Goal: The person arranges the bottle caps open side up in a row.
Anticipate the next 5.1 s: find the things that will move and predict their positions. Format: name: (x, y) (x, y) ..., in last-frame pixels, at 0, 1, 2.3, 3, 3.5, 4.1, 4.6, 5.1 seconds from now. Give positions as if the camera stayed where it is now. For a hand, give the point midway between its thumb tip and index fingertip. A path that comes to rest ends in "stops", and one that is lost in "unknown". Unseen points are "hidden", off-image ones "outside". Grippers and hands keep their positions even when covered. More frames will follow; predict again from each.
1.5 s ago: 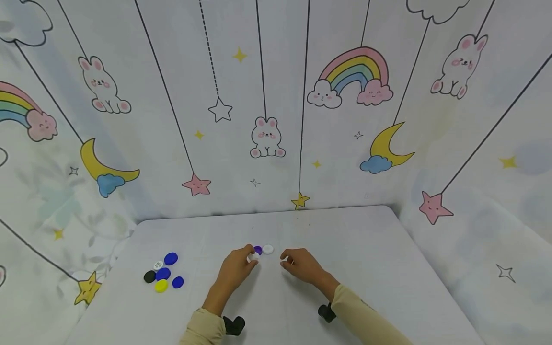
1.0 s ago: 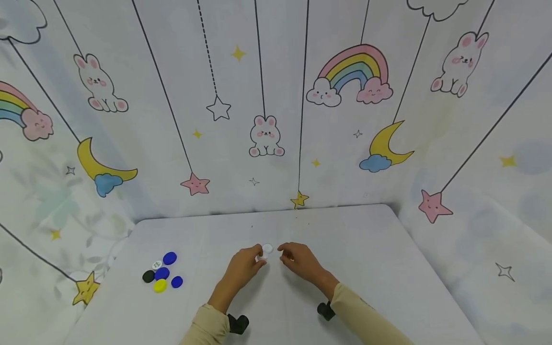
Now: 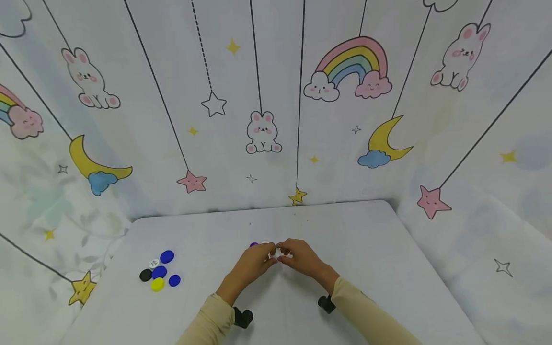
small white bottle cap: (276, 255) (283, 251) (285, 246) (282, 246) (281, 248) (276, 249) stops
left hand: (278, 260) (285, 254) (284, 249) (282, 247) (279, 249) (268, 251) (204, 257) (182, 278)
right hand: (278, 255) (285, 254) (288, 250) (285, 249) (282, 250) (278, 249) (279, 257) (283, 259)

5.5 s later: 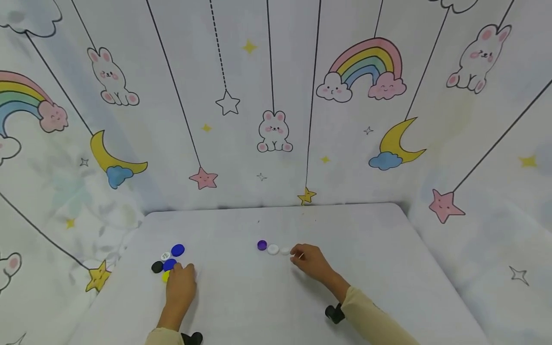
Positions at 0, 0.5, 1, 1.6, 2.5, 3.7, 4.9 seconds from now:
small blue bottle cap: (194, 272) (199, 271) (212, 264) (227, 257) (254, 253) (271, 255) (269, 259)
left hand: (192, 275) (198, 272) (214, 265) (232, 256) (259, 255) (272, 261) (269, 265)
right hand: (293, 258) (293, 261) (292, 262) (292, 263) (293, 265) (278, 263) (270, 262)

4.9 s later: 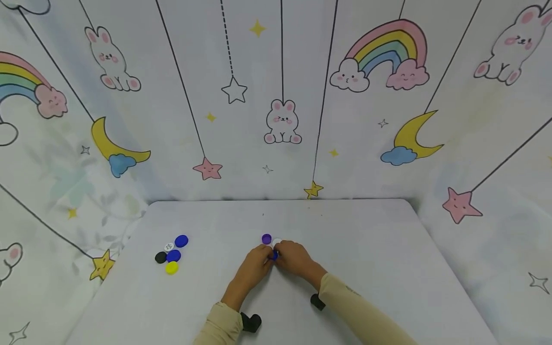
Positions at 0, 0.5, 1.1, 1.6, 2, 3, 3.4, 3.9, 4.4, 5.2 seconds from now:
left hand: (274, 261) (272, 260) (271, 257) (272, 256) (270, 258) (194, 257) (188, 263) (176, 272) (180, 274) (202, 256)
right hand: (275, 258) (274, 258) (277, 257) (284, 260) (287, 263) (292, 264) (293, 263) (291, 257) (291, 263) (292, 265)

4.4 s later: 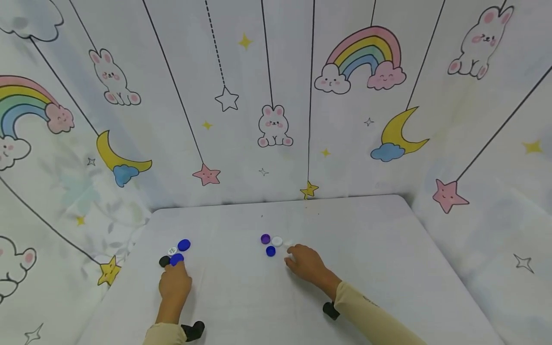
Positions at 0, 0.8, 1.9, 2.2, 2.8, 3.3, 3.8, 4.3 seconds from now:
yellow bottle cap: hidden hidden (230, 251) (237, 250) (252, 252) (259, 252) (267, 248) (273, 249)
left hand: (182, 274) (203, 256) (232, 250) (240, 251) (256, 253) (263, 254) (270, 251) (276, 253)
right hand: (288, 259) (289, 261) (289, 260) (287, 257) (285, 254) (282, 251) (278, 249) (277, 250)

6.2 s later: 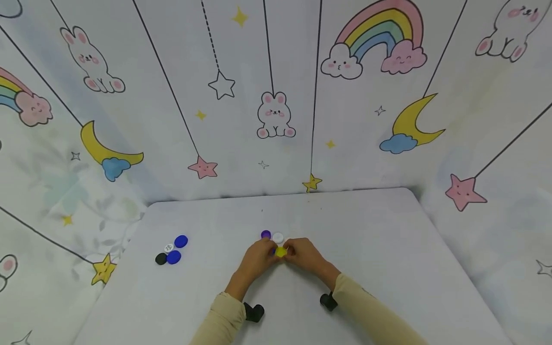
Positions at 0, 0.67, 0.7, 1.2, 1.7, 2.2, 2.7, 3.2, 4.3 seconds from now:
left hand: (280, 256) (279, 254) (279, 254) (276, 255) (268, 255) (228, 248) (189, 238) (180, 246) (179, 250)

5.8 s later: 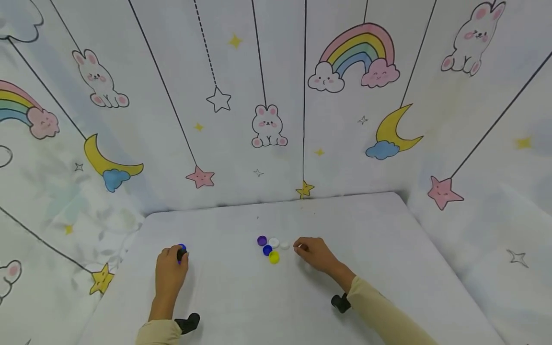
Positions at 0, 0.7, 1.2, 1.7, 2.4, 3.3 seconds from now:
black bottle cap: (180, 254) (235, 236) (263, 232) (275, 236) (283, 238) (292, 248)
left hand: (184, 253) (241, 237) (267, 235) (276, 240) (282, 242) (294, 252)
right hand: (296, 251) (289, 245) (279, 238) (280, 239) (284, 241) (295, 251)

